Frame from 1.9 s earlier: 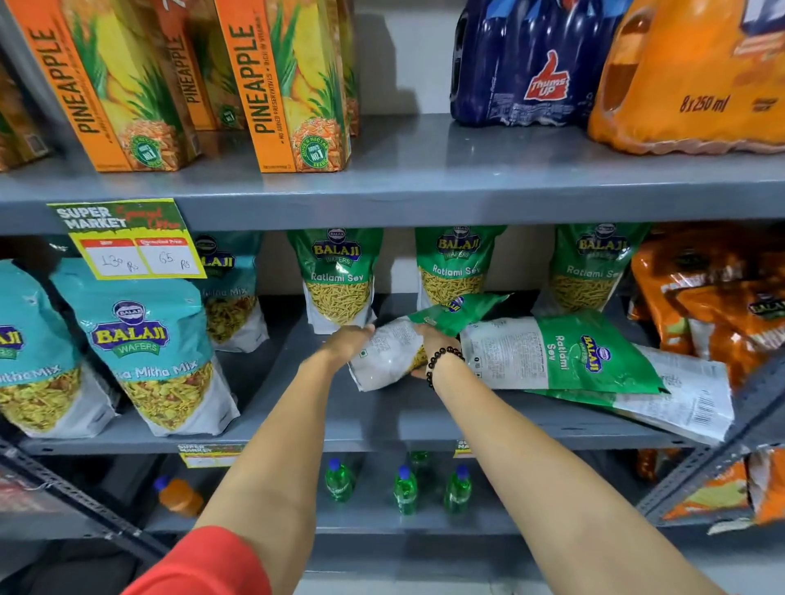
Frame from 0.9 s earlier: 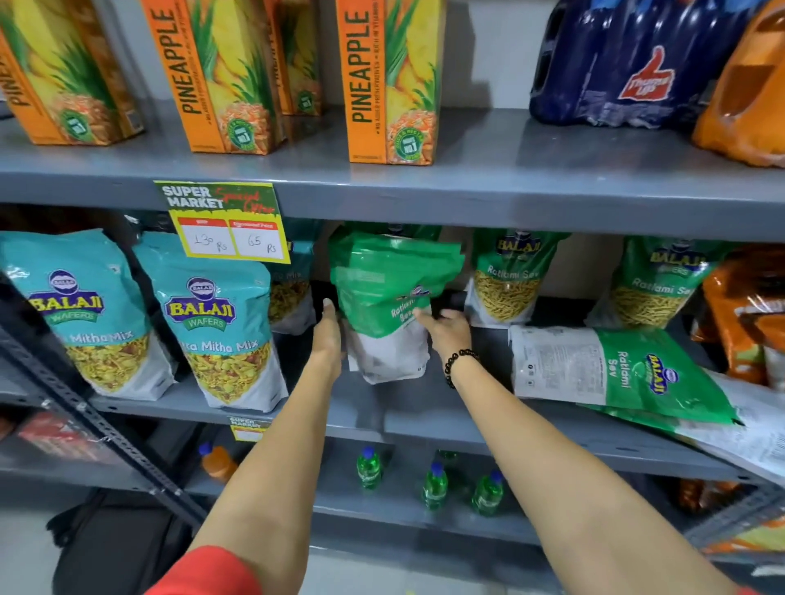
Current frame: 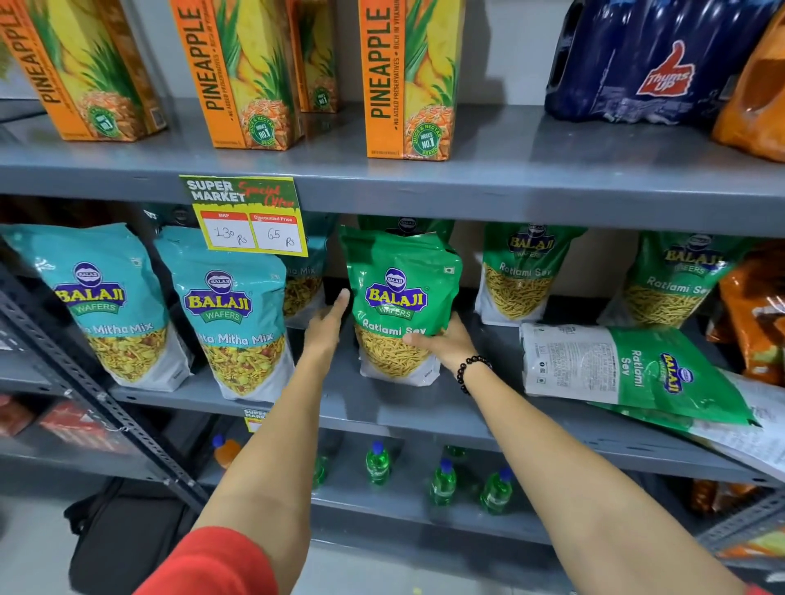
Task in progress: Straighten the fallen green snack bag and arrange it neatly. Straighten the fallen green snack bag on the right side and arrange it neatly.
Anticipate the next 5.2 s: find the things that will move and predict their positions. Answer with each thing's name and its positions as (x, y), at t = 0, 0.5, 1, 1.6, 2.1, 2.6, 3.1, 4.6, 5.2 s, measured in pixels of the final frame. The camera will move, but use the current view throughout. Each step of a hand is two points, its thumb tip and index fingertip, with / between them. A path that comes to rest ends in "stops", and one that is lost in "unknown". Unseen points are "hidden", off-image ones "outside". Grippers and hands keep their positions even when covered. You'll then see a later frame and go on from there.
green Balaji Ratlami Sev bag: (397, 307) (396, 313) (382, 337) stops
green Balaji Ratlami Sev bag: (626, 371) (626, 371) (626, 371) (626, 371) (616, 370) (606, 359) (538, 323) (538, 316) (547, 337)
left hand: (346, 293)/(343, 309) (380, 351)/(374, 328) (365, 376)/(358, 352) (397, 404)/(370, 393) (558, 351)/(520, 348) (577, 336)/(548, 324) (486, 301)/(488, 322) (532, 353)/(510, 326) (534, 377)/(504, 353)
right hand: (401, 341)/(429, 319) (401, 346)/(434, 332) (391, 372)/(423, 354) (481, 351)/(478, 366) (619, 371)/(627, 399) (649, 370)/(644, 374) (582, 323)/(580, 305) (560, 357)/(579, 334) (557, 384)/(569, 359)

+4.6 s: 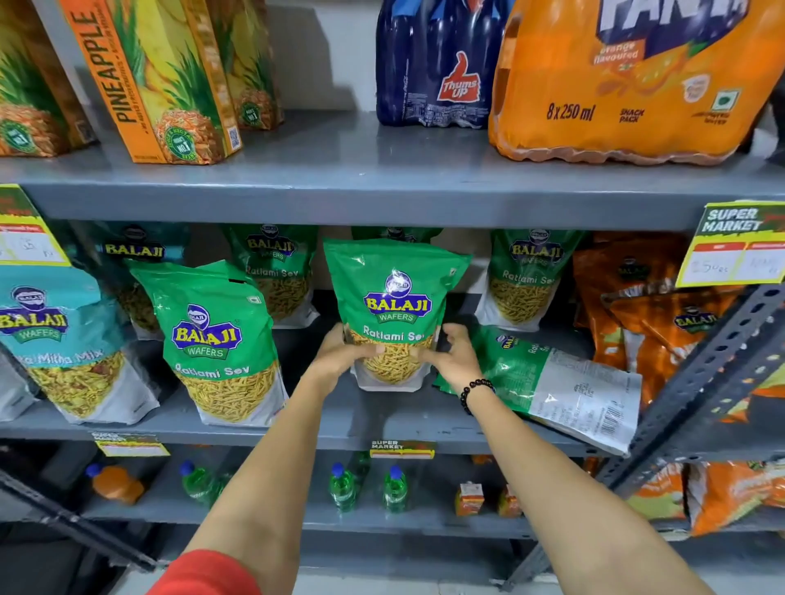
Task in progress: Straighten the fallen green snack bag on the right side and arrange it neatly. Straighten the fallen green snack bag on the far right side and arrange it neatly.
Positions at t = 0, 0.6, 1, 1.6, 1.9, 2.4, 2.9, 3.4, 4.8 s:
green Balaji Ratlami Sev bag: (394, 314) (393, 335) (394, 348) stops
green Balaji Ratlami Sev bag: (546, 384) (546, 384) (546, 384) (546, 384) (544, 390) (531, 383) (537, 354) (535, 315) (550, 313)
left hand: (383, 351)/(369, 326) (380, 374)/(360, 352) (381, 387)/(362, 362) (427, 409)/(402, 411) (516, 395)/(492, 405) (501, 357)/(483, 374) (480, 329)/(475, 341) (492, 293)/(493, 311) (552, 336)/(529, 323)
right hand: (412, 352)/(439, 329) (401, 379)/(423, 354) (401, 394)/(424, 369) (467, 401)/(488, 373) (541, 384)/(548, 372) (546, 337)/(548, 336) (569, 322)/(556, 319) (566, 352)/(572, 346) (561, 343)/(577, 327)

